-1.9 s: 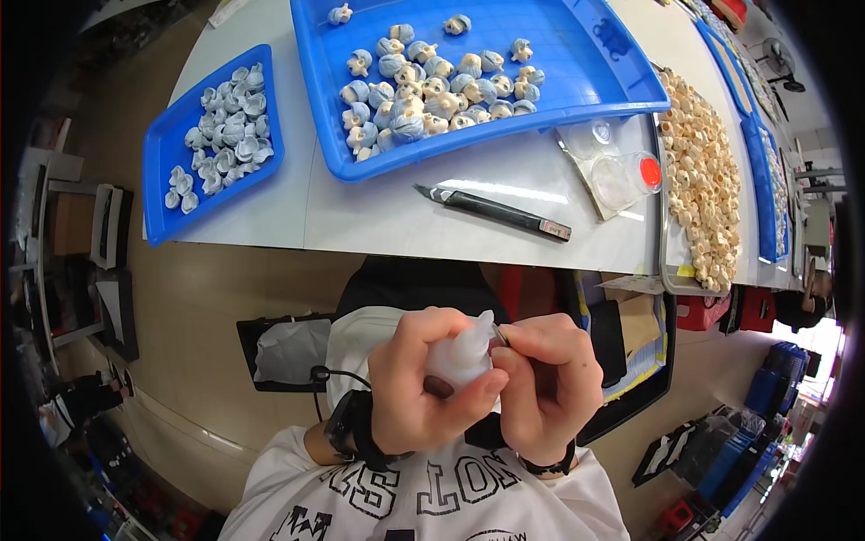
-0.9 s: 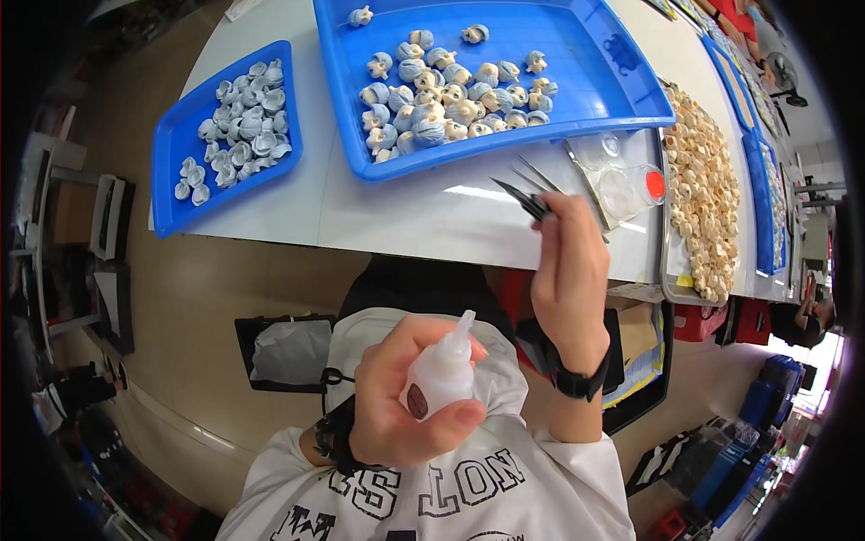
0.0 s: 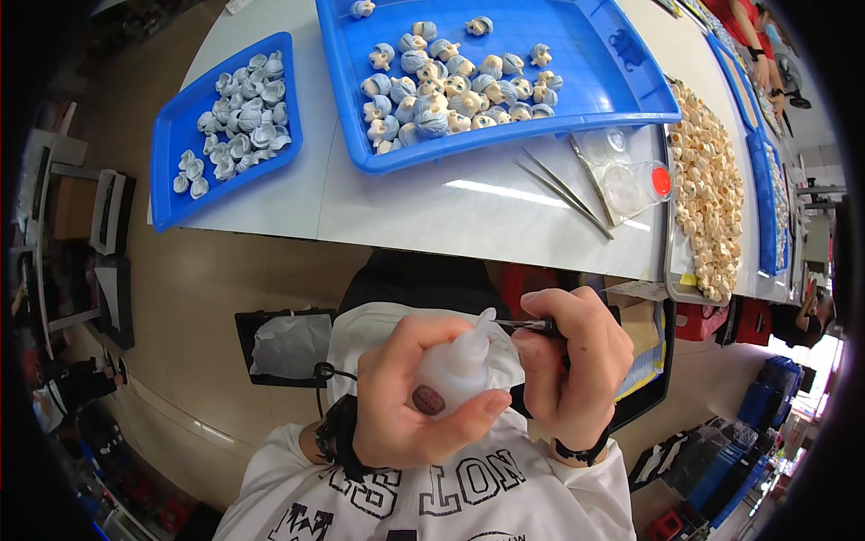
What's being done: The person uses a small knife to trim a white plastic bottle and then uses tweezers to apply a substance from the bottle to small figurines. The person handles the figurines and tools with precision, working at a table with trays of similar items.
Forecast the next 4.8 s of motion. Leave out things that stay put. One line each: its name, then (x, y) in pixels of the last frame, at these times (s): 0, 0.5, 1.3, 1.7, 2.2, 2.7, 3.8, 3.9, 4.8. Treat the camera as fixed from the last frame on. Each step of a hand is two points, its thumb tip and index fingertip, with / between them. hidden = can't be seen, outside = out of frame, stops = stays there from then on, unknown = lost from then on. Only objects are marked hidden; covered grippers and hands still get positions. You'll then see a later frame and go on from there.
black utility knife: (551, 326) (565, 335) (553, 328) (547, 327) (523, 323) (544, 318) (528, 322) (522, 329) (542, 354)
left hand: (508, 403)/(465, 336) (508, 404)/(469, 336) (509, 396)/(469, 337) (510, 398)/(470, 333) (502, 369)/(467, 318) (507, 375)/(472, 323) (499, 376)/(464, 325) (500, 376)/(465, 325) (499, 389)/(466, 333)
right hand: (500, 332)/(530, 304) (514, 334)/(545, 306) (516, 330)/(537, 281) (490, 355)/(532, 277) (472, 330)/(519, 289) (476, 338)/(534, 256) (462, 341)/(520, 274) (461, 345)/(516, 281) (497, 352)/(523, 303)

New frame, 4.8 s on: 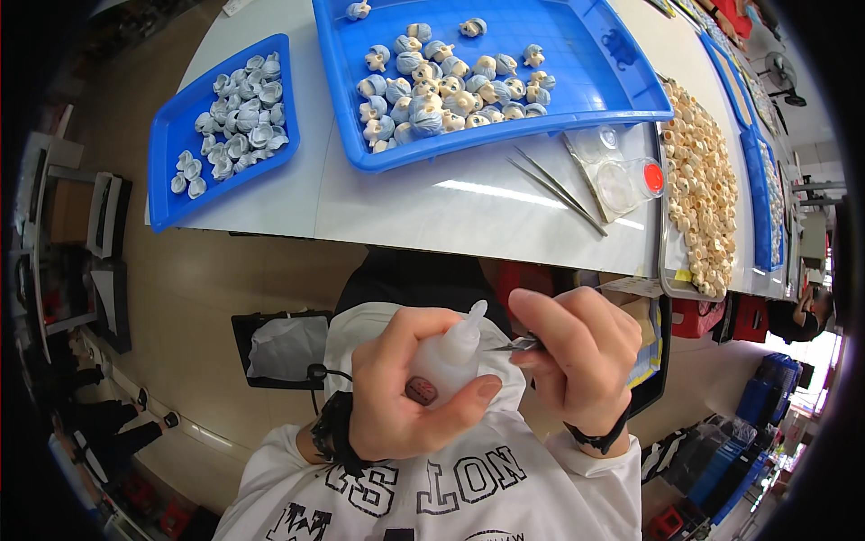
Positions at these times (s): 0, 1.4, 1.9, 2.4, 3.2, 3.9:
white plastic glue bottle: (443, 365) (455, 356) (447, 345) (456, 362) (460, 344) (461, 342)
black utility knife: (537, 344) (550, 298) (526, 324) (553, 343) (530, 348) (531, 341)
left hand: (496, 383)/(462, 327) (498, 365)/(465, 317) (495, 357)/(458, 310) (502, 388)/(479, 334) (505, 354)/(481, 342) (503, 344)/(477, 342)
right hand: (493, 346)/(517, 296) (525, 311)/(544, 257) (508, 333)/(521, 277) (526, 346)/(542, 288) (520, 357)/(528, 313) (518, 351)/(529, 308)

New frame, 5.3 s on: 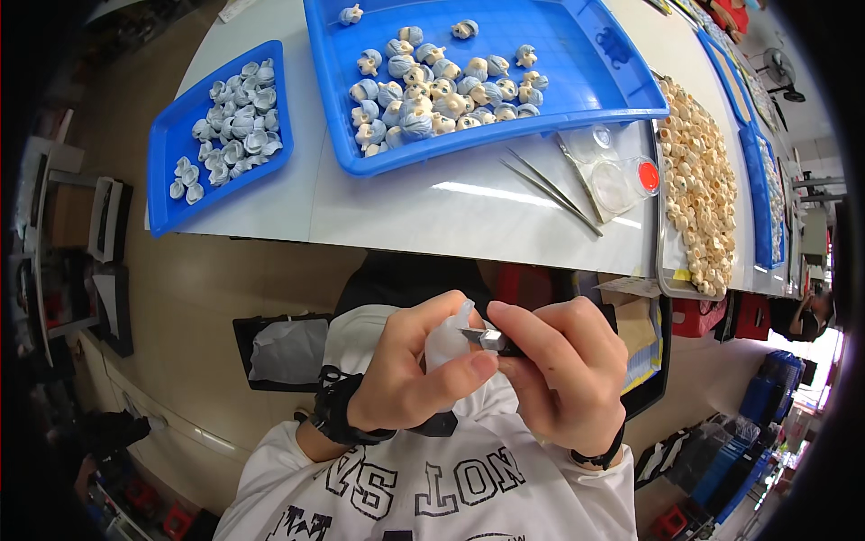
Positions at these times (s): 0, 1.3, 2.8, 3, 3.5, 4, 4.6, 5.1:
white plastic glue bottle: (447, 348) (452, 355) (460, 359) (476, 383) (463, 375) (462, 372) (456, 358) (454, 373)
black utility knife: (515, 348) (517, 352) (546, 349) (574, 348) (541, 367) (536, 367) (529, 354) (528, 369)
left hand: (490, 359)/(468, 357) (486, 358)/(476, 371) (499, 372)/(490, 370) (524, 400)/(501, 381) (511, 397)/(493, 384) (501, 383)/(494, 385) (496, 365)/(485, 381) (500, 386)/(471, 398)
right hand: (496, 355)/(503, 307) (514, 355)/(505, 320) (502, 352)/(516, 307) (509, 368)/(525, 337) (499, 383)/(528, 342) (511, 376)/(535, 335) (499, 358)/(528, 325) (495, 379)/(524, 339)

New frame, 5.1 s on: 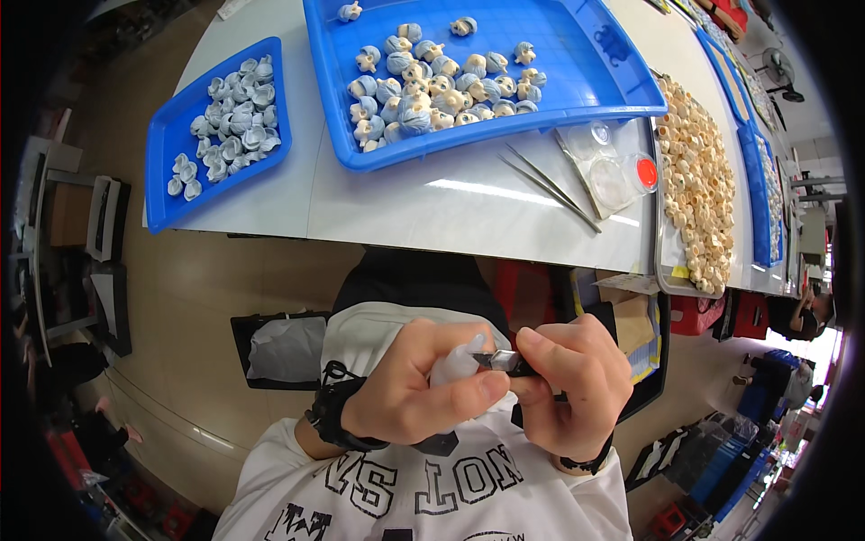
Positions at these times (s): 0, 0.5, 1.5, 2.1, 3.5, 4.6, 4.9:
white plastic glue bottle: (453, 369) (454, 360) (450, 342) (455, 341) (453, 351) (470, 342) (467, 348)
black utility knife: (527, 365) (524, 361) (516, 336) (527, 325) (527, 341) (547, 310) (546, 337)
left hand: (499, 382)/(470, 394) (492, 366)/(470, 385) (485, 338)/(480, 365) (495, 327)/(478, 359) (497, 351)/(487, 368) (509, 337)/(497, 359) (508, 345)/(496, 371)
right hand: (494, 375)/(523, 334) (493, 359)/(518, 330) (494, 343)/(510, 315) (506, 331)/(522, 308) (503, 352)/(527, 315) (510, 312)/(533, 291) (509, 337)/(533, 308)

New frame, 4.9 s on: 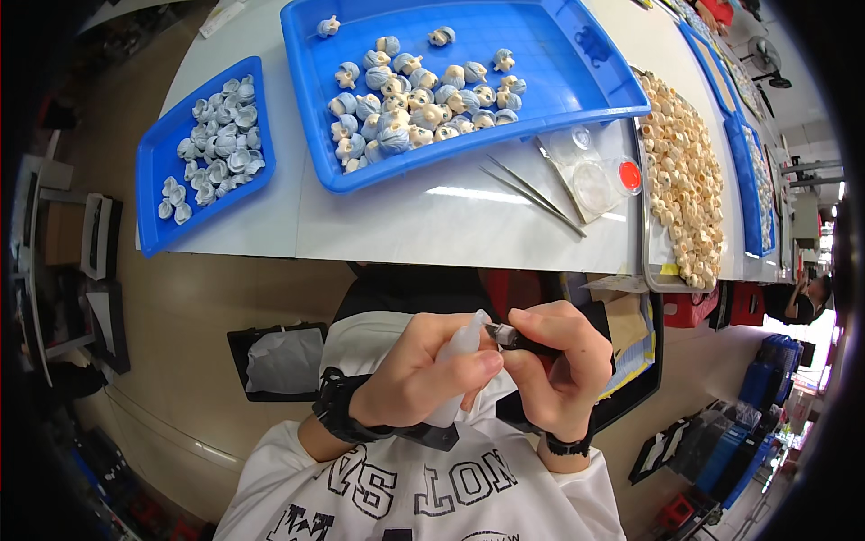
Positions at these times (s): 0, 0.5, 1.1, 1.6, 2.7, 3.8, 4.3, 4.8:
white plastic glue bottle: (454, 360) (451, 362) (457, 340) (452, 361) (450, 377) (454, 366) (466, 395) (465, 398)
black utility knife: (532, 345) (528, 351) (533, 326) (524, 348) (536, 303) (513, 228) stops
metal tweezers: (539, 199) (539, 199) (539, 199) (539, 199) (539, 199) (518, 183) (582, 194) (528, 365)
left hand: (494, 356)/(484, 380) (489, 358)/(485, 382) (491, 325)/(483, 352) (492, 361)/(482, 379) (490, 382)/(479, 397) (492, 398)/(483, 355) (505, 443)/(492, 369) (518, 446)/(489, 365)
right hand: (496, 347)/(517, 319) (496, 357)/(517, 325) (500, 319)/(523, 300) (494, 357)/(518, 319) (510, 306)/(524, 283) (532, 194)/(533, 186) (578, 211)/(585, 191) (517, 392)/(523, 348)

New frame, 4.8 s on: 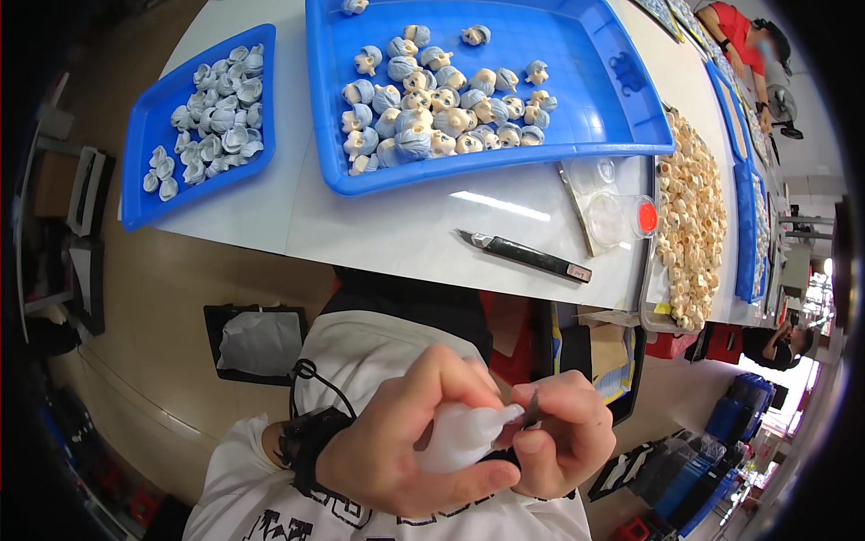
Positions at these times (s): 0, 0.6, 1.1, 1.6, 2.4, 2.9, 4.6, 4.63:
white plastic glue bottle: (461, 436) (457, 426) (453, 433) (442, 421) (447, 384) (454, 349) (444, 353) (444, 353)
metal tweezers: (531, 411) (516, 424) (543, 426) (539, 422) (517, 387) (502, 340) (493, 359) (493, 358)
left hand: (508, 485)/(490, 407) (518, 446)/(483, 401) (514, 452)/(469, 412) (497, 438)/(461, 397) (488, 390)/(457, 367) (495, 362)/(460, 338) (487, 365)/(453, 340) (488, 364)/(453, 341)
right hand: (512, 431)/(523, 387) (506, 431)/(517, 413) (539, 428)/(546, 396) (540, 423)/(541, 399) (516, 389)/(505, 368) (510, 347)/(488, 345) (494, 360)/(483, 331) (494, 360)/(483, 331)

